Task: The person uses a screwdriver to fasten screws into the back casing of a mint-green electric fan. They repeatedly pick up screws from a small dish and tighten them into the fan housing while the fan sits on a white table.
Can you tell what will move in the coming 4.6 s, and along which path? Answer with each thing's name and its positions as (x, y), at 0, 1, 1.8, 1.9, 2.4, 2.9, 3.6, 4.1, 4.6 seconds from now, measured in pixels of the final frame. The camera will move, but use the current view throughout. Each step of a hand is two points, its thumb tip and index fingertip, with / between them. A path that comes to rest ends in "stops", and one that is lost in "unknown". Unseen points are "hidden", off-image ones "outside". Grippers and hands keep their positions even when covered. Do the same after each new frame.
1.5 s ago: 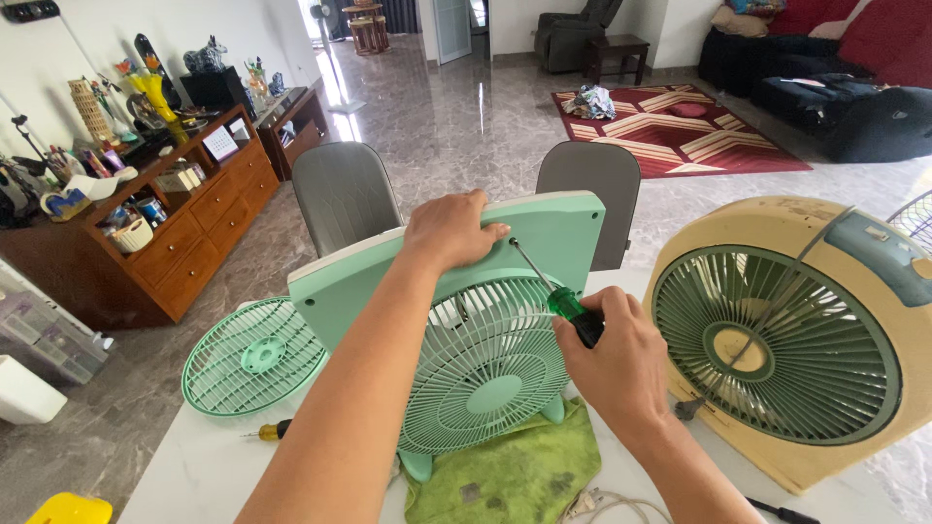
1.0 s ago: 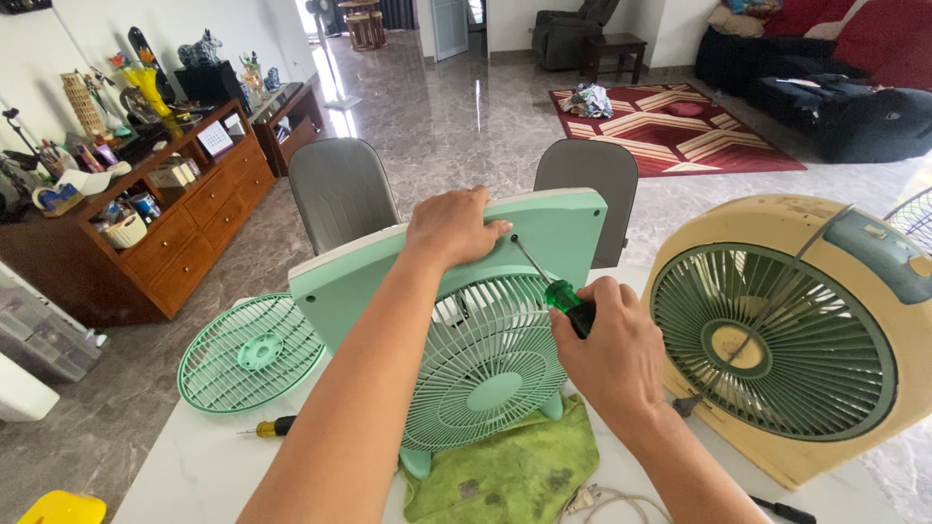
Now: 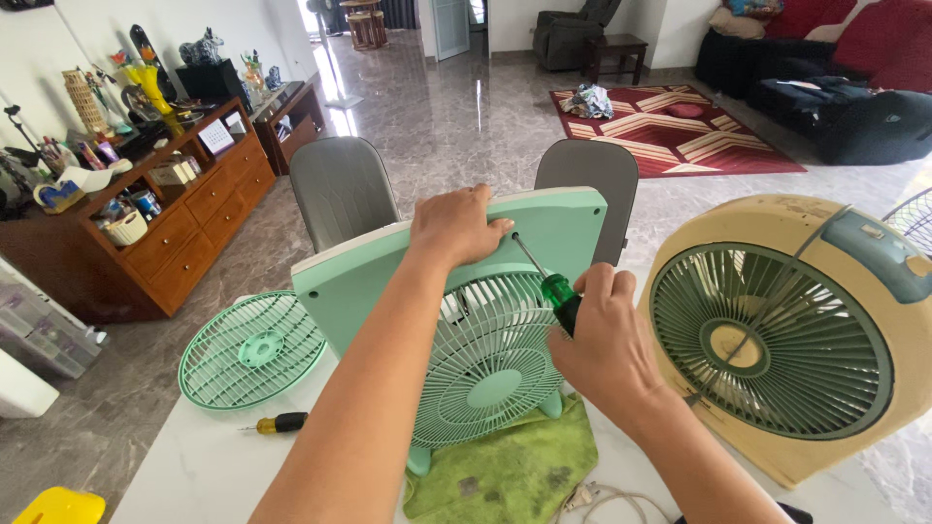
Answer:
right hand: (548, 314)/(586, 280) (543, 315)/(589, 288) (559, 301)/(591, 300) (540, 315)/(589, 284) (553, 312)/(587, 286) (551, 306)/(594, 278) (564, 305)/(592, 304) (563, 309)/(595, 300) (565, 304)/(591, 306)

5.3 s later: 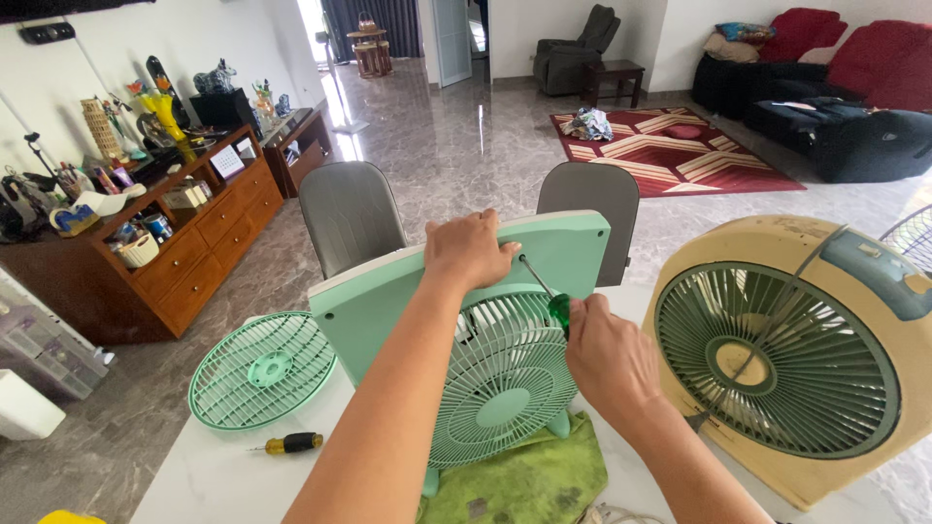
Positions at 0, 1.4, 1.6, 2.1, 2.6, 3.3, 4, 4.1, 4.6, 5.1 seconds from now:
right hand: (573, 308)/(590, 321) (568, 332)/(593, 317) (589, 308)/(574, 335) (583, 311)/(574, 333) (577, 319)/(583, 336) (591, 304)/(571, 332) (560, 313)/(591, 312) (557, 328)/(593, 321) (551, 334)/(587, 317) (589, 304)/(569, 334)

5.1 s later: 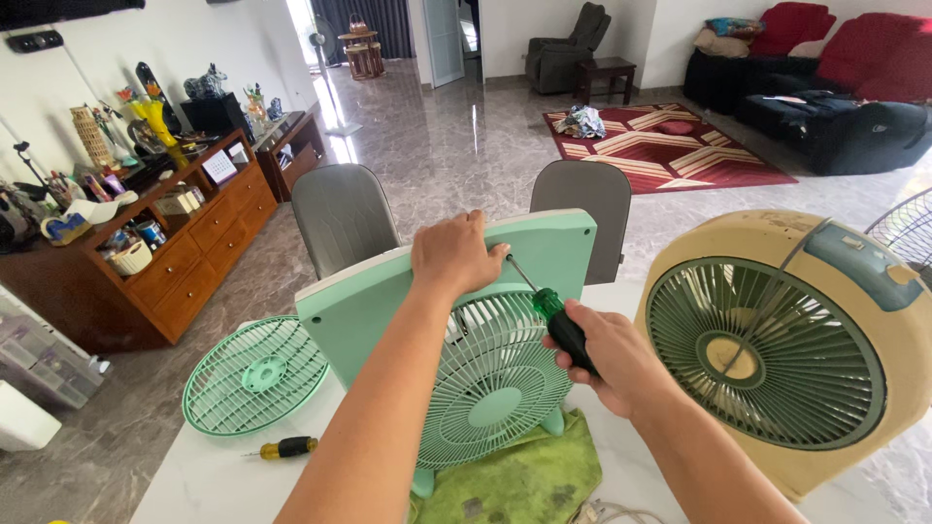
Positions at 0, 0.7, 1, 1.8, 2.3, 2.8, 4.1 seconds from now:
green and black handled screwdriver: (548, 303) (506, 390) (400, 484) (372, 522) (401, 460) (505, 403) (508, 395)
mint-green electric fan: (463, 346) (477, 333) stops
small metal screw: hidden hidden hidden hidden (311, 437) (403, 343) (441, 317)
left hand: (503, 249)/(475, 228) (409, 332)/(409, 324) (295, 494)/(296, 492) outside (302, 450)/(300, 449) (388, 342)/(394, 338) (431, 315)/(432, 312)
right hand: (574, 303)/(555, 333) (522, 401)/(524, 410) (412, 494)/(426, 477) outside/(394, 516) (414, 480)/(425, 458) (522, 426)/(531, 401) (516, 421)/(530, 403)

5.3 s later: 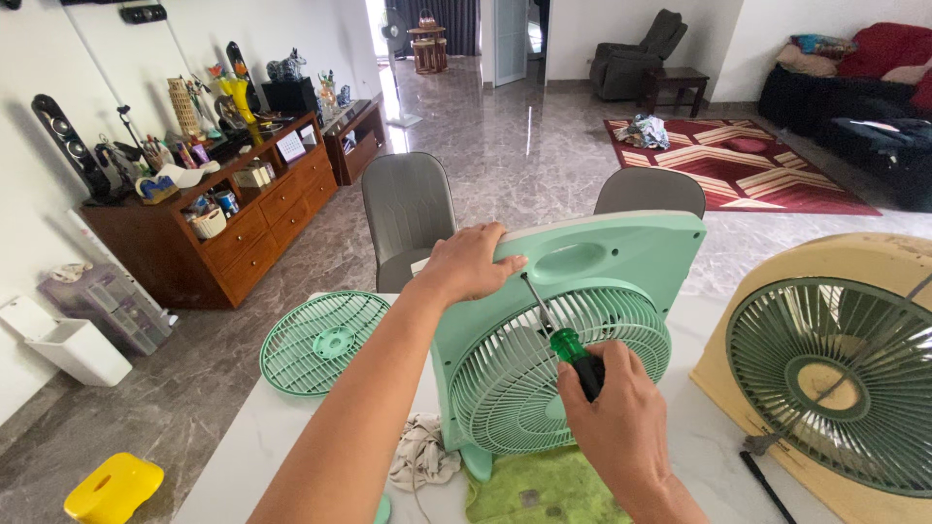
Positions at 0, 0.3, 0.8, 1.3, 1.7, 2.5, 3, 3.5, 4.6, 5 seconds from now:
green and black handled screwdriver: (566, 345) (560, 337) (560, 335) (560, 336) (561, 334) (563, 337) (565, 341) (561, 338) (580, 354) (645, 372)
left hand: (522, 261)/(500, 236) (521, 261)/(499, 236) (522, 262)/(500, 232) (522, 263)/(499, 233) (520, 263)/(497, 232) (518, 261)/(497, 231) (519, 262)/(497, 232) (520, 261)/(497, 230) (520, 261)/(496, 231) (528, 267)/(521, 220)
right hand: (567, 369)/(594, 358) (560, 360)/(588, 351) (558, 357)/(588, 351) (554, 363)/(588, 339) (565, 344)/(589, 365) (559, 363)/(598, 340) (560, 362)/(602, 342) (550, 359)/(588, 336) (582, 370)/(601, 378) (654, 392)/(663, 393)

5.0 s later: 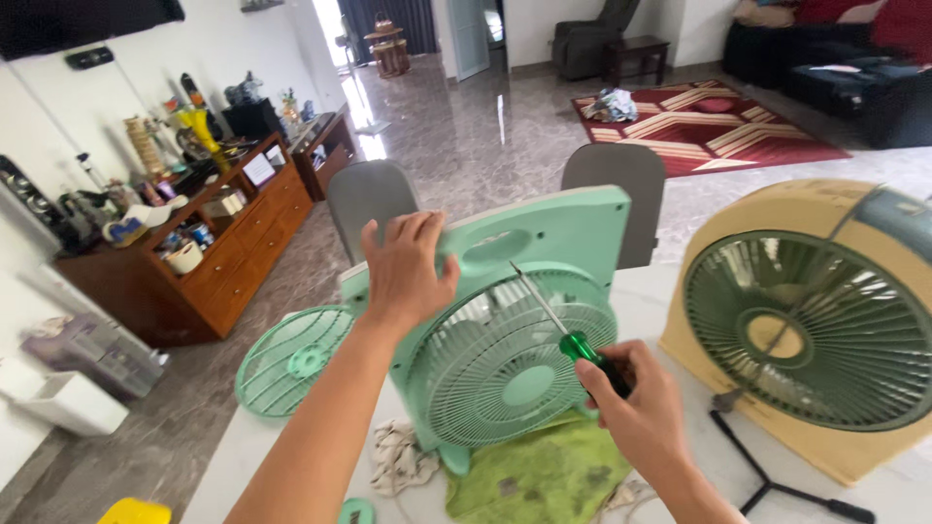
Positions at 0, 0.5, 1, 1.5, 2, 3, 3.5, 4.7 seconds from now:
green and black handled screwdriver: (575, 346) (676, 360) (650, 359) (645, 358) (639, 351) (632, 343) stops
left hand: (452, 260)/(440, 215) (581, 232)/(570, 185) (581, 255)/(621, 206) (601, 271)/(589, 254) (597, 261)/(588, 261) (601, 259)/(590, 265) stops
right hand: (583, 365)/(595, 365) (679, 376)/(693, 379) (652, 370)/(666, 377) (647, 371)/(661, 378) (638, 362)/(652, 371) (629, 356)/(649, 363) stops

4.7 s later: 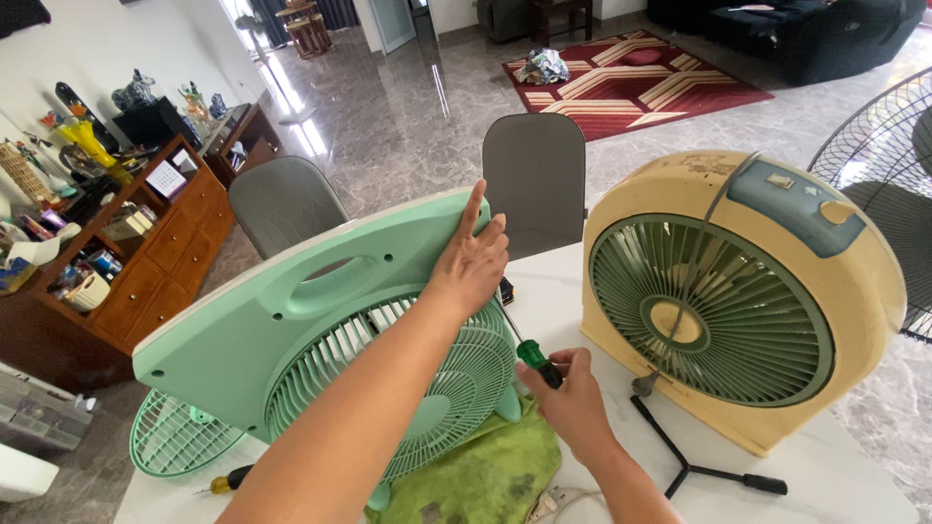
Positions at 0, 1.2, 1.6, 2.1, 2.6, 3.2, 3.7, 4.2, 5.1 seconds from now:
green and black handled screwdriver: (530, 352) (529, 348) (535, 348) (532, 346) (528, 349) (528, 350) (540, 355) (558, 362) (599, 463)
left hand: (493, 263)/(485, 261) (488, 283)/(475, 266) (483, 285)/(473, 273) (480, 286)/(473, 275) (479, 284)/(472, 276) (485, 278)/(475, 276) (483, 244)/(484, 216) (478, 271)/(464, 258) (501, 467)/(506, 471)
right hand: (530, 362)/(548, 367) (533, 367)/(552, 372) (543, 367)/(557, 372) (543, 358)/(557, 378) (536, 359)/(539, 377) (538, 357)/(536, 372) (550, 362)/(547, 376) (576, 375)/(568, 380) (615, 478)/(613, 477)

